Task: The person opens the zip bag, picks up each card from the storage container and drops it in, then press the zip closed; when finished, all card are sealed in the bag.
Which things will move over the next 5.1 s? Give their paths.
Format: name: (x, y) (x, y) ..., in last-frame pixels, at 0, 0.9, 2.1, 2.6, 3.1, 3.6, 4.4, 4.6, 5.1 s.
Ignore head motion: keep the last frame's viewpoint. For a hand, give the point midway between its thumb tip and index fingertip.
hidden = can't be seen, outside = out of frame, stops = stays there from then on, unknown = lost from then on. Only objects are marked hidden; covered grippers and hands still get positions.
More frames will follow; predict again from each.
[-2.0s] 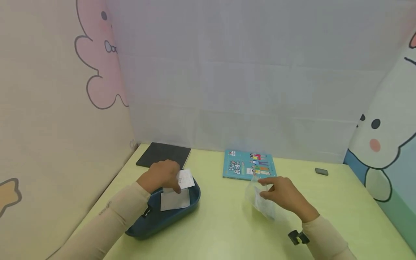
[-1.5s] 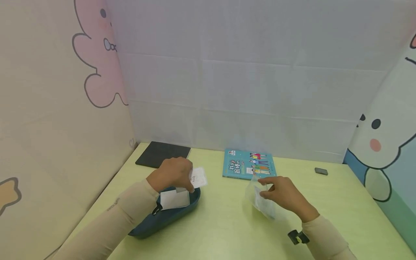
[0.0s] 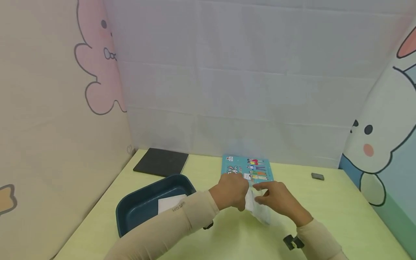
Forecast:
plain white card: (172, 203) (172, 203) (172, 203) (172, 203) (172, 203) (176, 205) (175, 206) (177, 204) (180, 191)
left hand: (239, 205) (241, 208) (222, 194) (188, 189) (174, 204) (171, 210) (170, 211) (170, 210) (173, 195)

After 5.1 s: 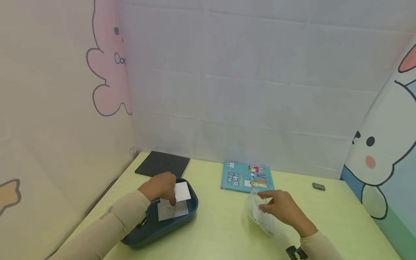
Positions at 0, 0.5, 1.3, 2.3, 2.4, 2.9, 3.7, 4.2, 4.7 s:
plain white card: (180, 192) (204, 190) (245, 202) (252, 203) (252, 203) (254, 208) (253, 208) (256, 210) (255, 217)
left hand: (173, 196) (196, 194) (234, 205) (239, 207) (238, 206) (243, 209) (241, 212) (243, 217) (243, 217)

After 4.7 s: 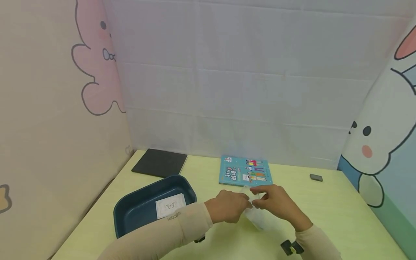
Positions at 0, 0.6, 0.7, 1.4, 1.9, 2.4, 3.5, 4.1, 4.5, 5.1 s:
white card with handwriting: (170, 206) (170, 206) (170, 206) (170, 206) (170, 206) (177, 205) (178, 208) (179, 200) (186, 188) (218, 189)
left hand: (242, 213) (227, 206) (220, 202) (176, 198) (169, 208) (169, 208) (170, 209) (171, 195) (178, 186) (209, 190)

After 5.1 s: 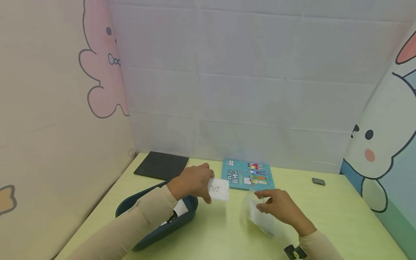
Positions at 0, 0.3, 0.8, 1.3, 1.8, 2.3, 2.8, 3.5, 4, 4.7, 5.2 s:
white card with handwriting: (218, 189) (230, 194) (239, 201) (248, 206) (251, 209) (256, 215) hidden hidden hidden hidden hidden
left hand: (211, 192) (222, 197) (229, 205) (236, 213) (241, 210) (243, 218) (230, 206) (188, 196) (172, 215) (171, 212) (173, 212)

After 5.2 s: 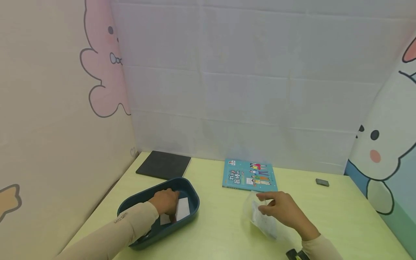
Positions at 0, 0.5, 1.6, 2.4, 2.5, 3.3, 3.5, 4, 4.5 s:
plain white card: (179, 210) (182, 210) (203, 188) (243, 209) (245, 210) (253, 215) (257, 217) (258, 223) (256, 220)
left hand: (174, 211) (175, 208) (195, 187) (233, 210) (234, 211) (245, 211) (243, 213) (243, 221) (243, 207)

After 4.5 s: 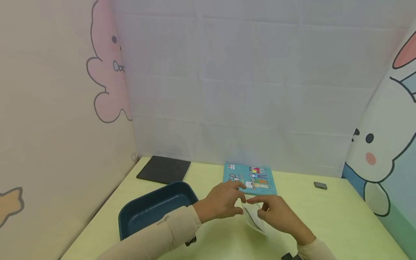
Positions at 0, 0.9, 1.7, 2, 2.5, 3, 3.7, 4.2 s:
clear plastic zip bag: (256, 219) (248, 204) (244, 208) (245, 205) (247, 207) (244, 207) (244, 206) (232, 198)
left hand: (243, 208) (238, 188) (233, 191) (237, 191) (237, 189) (236, 191) (230, 189) (213, 182)
right hand: (252, 207) (262, 190) (256, 191) (244, 191) (241, 191) (241, 190) (258, 190) (293, 191)

